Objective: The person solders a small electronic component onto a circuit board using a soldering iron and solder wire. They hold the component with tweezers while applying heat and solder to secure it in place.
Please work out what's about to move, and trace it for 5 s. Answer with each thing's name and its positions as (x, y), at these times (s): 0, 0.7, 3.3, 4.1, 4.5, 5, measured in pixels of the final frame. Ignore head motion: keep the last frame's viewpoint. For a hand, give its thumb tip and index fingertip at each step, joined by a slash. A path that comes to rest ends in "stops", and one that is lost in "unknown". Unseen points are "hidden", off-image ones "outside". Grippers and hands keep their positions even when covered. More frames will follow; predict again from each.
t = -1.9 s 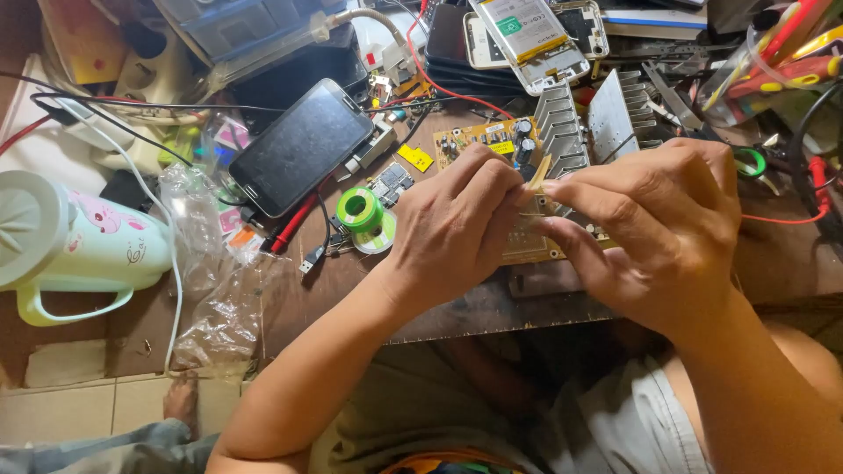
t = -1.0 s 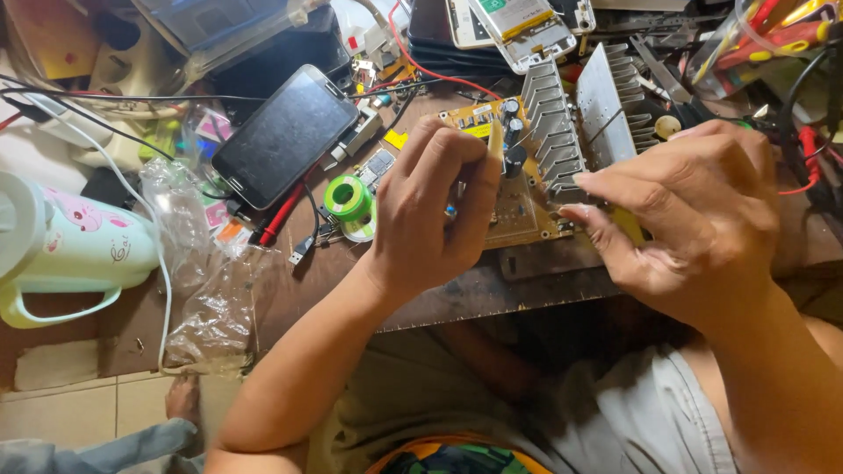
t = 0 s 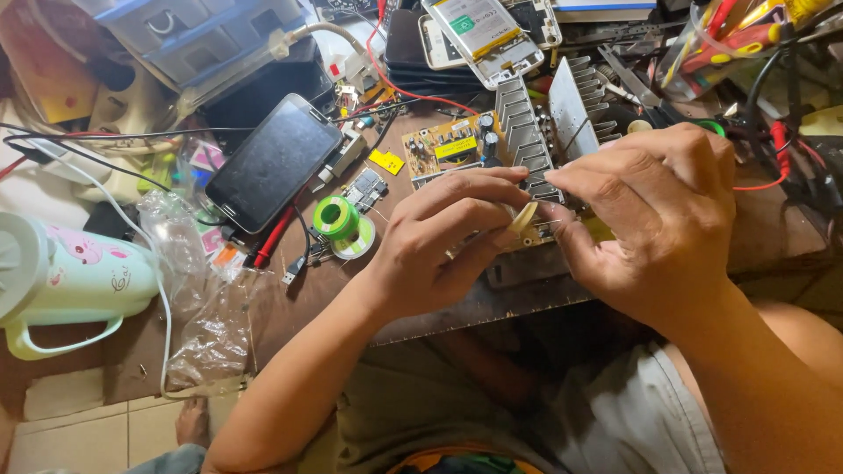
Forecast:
orange and black soldering iron: hidden hidden outside (706, 252) (691, 259) (684, 269)
small component with thin wire leads: (540, 199) (533, 214) (511, 177) (509, 183) (512, 189) (520, 200)
left hand: (503, 231)/(505, 230) (508, 236)/(516, 232) (496, 214)/(490, 216) (491, 227)/(493, 221) (489, 232)/(493, 228) (493, 246)/(498, 237)

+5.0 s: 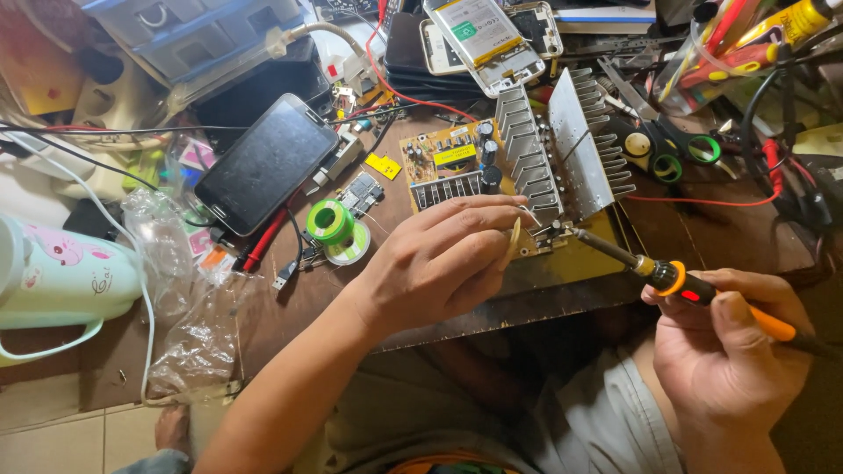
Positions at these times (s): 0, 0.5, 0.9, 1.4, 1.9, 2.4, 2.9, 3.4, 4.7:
orange and black soldering iron: (693, 288) (685, 290) (689, 290) (692, 290) (690, 292) (687, 292) (679, 290) stops
right hand: (725, 301)/(716, 282) (714, 310)/(707, 284) (718, 308)/(713, 284) (719, 309)/(719, 285) (718, 310)/(715, 286) (716, 312)/(715, 289) (709, 308)/(710, 288) (701, 313)/(707, 285) (698, 313)/(702, 287)

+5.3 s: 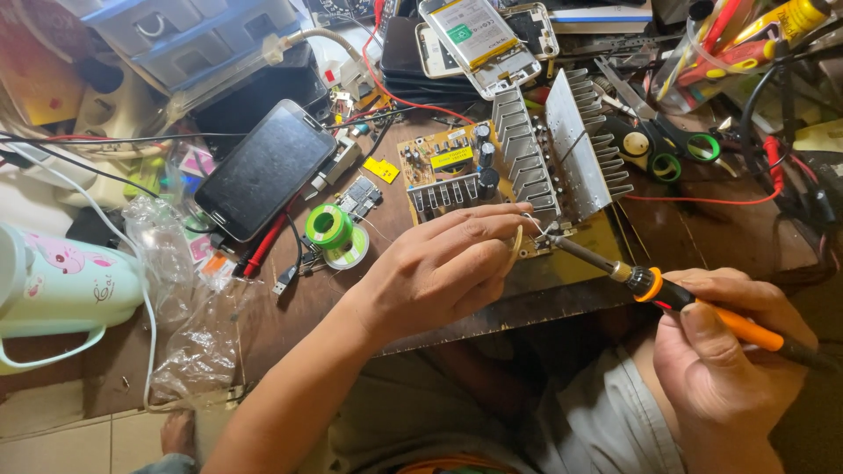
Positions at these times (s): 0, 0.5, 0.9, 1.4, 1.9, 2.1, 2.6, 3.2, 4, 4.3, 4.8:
orange and black soldering iron: (672, 294) (672, 295) (672, 294) (672, 294) (672, 295) (671, 294) (672, 294) (674, 295) (673, 296) (703, 296) (689, 302)
right hand: (695, 316)/(700, 286) (696, 313)/(700, 287) (696, 314)/(700, 289) (695, 315)/(700, 289) (696, 316)/(699, 287) (697, 317)/(701, 288) (696, 314)/(701, 289) (697, 313)/(702, 287) (698, 311)/(701, 288) (732, 319)/(732, 290) (721, 324)/(719, 292)

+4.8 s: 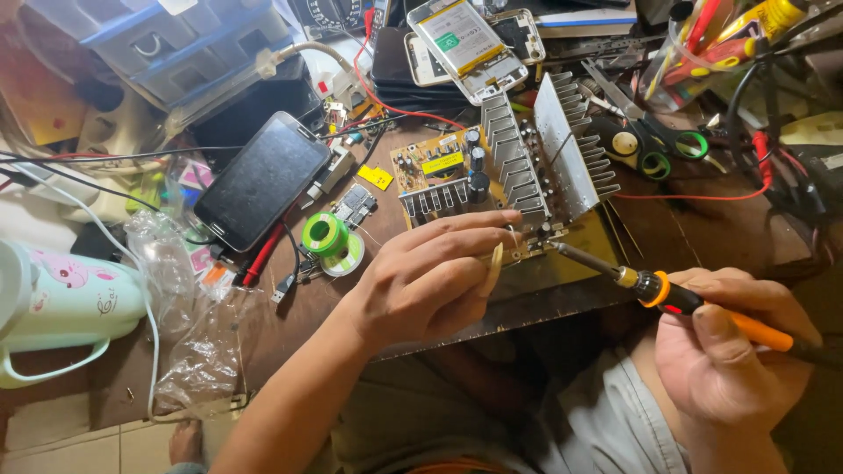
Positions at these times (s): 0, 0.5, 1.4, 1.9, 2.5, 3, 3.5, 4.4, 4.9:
orange and black soldering iron: (678, 298) (680, 300) (684, 303) (684, 301) (725, 261) (664, 270) (635, 261) (693, 301) (685, 300)
small component with thin wire leads: (511, 229) (518, 226) (502, 215) (516, 214) (542, 235) (547, 274) (555, 296) (493, 298) (485, 291)
left hand: (490, 269)/(479, 279) (492, 269)/(484, 274) (466, 238)/(453, 259) (480, 240)/(469, 256) (507, 267)/(498, 274) (519, 297)/(512, 293) (525, 308)/(526, 314) (487, 319)/(476, 325) (474, 311)/(462, 319)
right hand: (710, 319)/(707, 287) (711, 321)/(707, 292) (714, 325)/(710, 293) (715, 320)/(712, 291) (765, 324)/(761, 276) (582, 327)/(643, 295) (550, 320)/(607, 300) (583, 371)/(658, 334) (590, 364)/(663, 334)

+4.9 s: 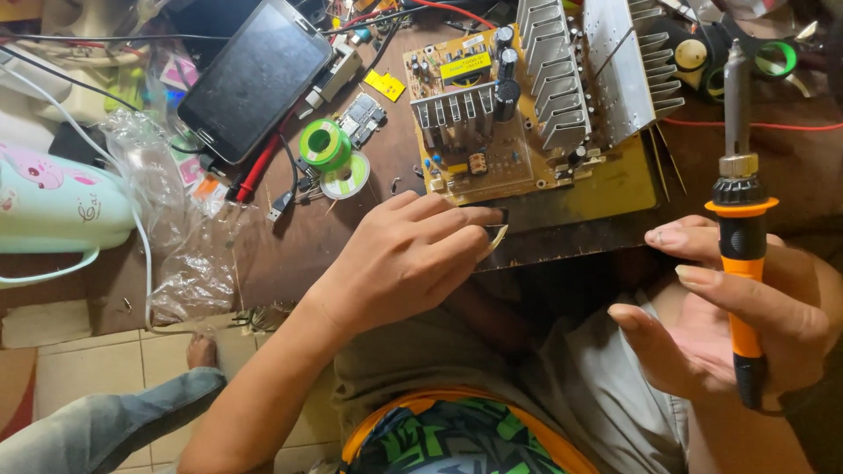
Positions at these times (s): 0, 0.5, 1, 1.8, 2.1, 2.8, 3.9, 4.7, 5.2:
orange and black soldering iron: (742, 240) (704, 266) (681, 246) (625, 261) (609, 259) (610, 254) (601, 248) stops
small component with thin wire leads: (498, 220) (471, 221) (474, 228) (473, 226) (469, 226) stops
left hand: (484, 242)/(469, 250) (448, 226)/(451, 229) (463, 245)/(462, 249) (458, 245)/(451, 249) (455, 244)/(447, 250) (452, 239)/(444, 250) (455, 237)/(450, 245) stops
right hand: (609, 307)/(705, 278) (724, 294)/(719, 241) (688, 246)/(690, 228) (623, 262)/(623, 242) (602, 256)/(606, 237) (605, 255)/(609, 233) (596, 245)/(600, 227) stops

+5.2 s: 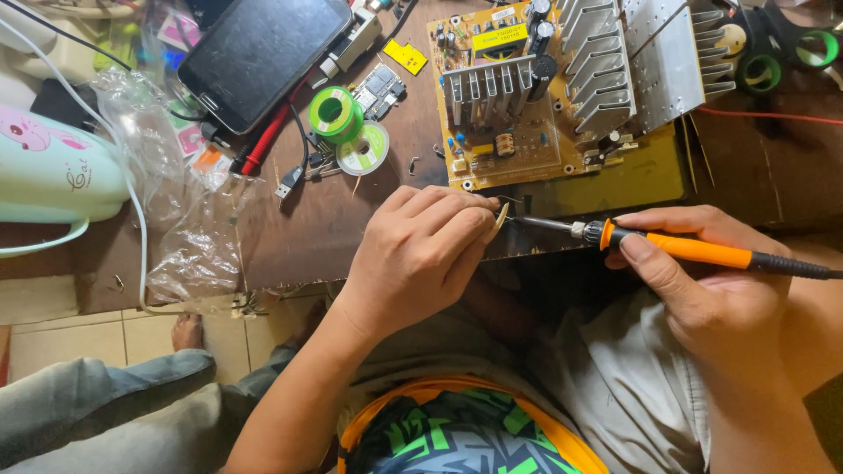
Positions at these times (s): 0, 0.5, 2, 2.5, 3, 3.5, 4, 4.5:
orange and black soldering iron: (634, 241) (635, 241) (633, 241) (636, 241) (647, 235) (647, 230) stops
left hand: (496, 221)/(485, 228) (496, 220)/(485, 228) (496, 219)/(485, 229) (495, 221)/(483, 229) (498, 218)/(491, 223) (506, 201)/(487, 221) stops
right hand: (627, 237)/(631, 217) (628, 239)/(632, 219) (627, 240)/(628, 220) (632, 240)/(633, 220) (643, 233)/(647, 213) (644, 230)/(646, 209) (638, 223)/(644, 206) (637, 224)/(643, 206)

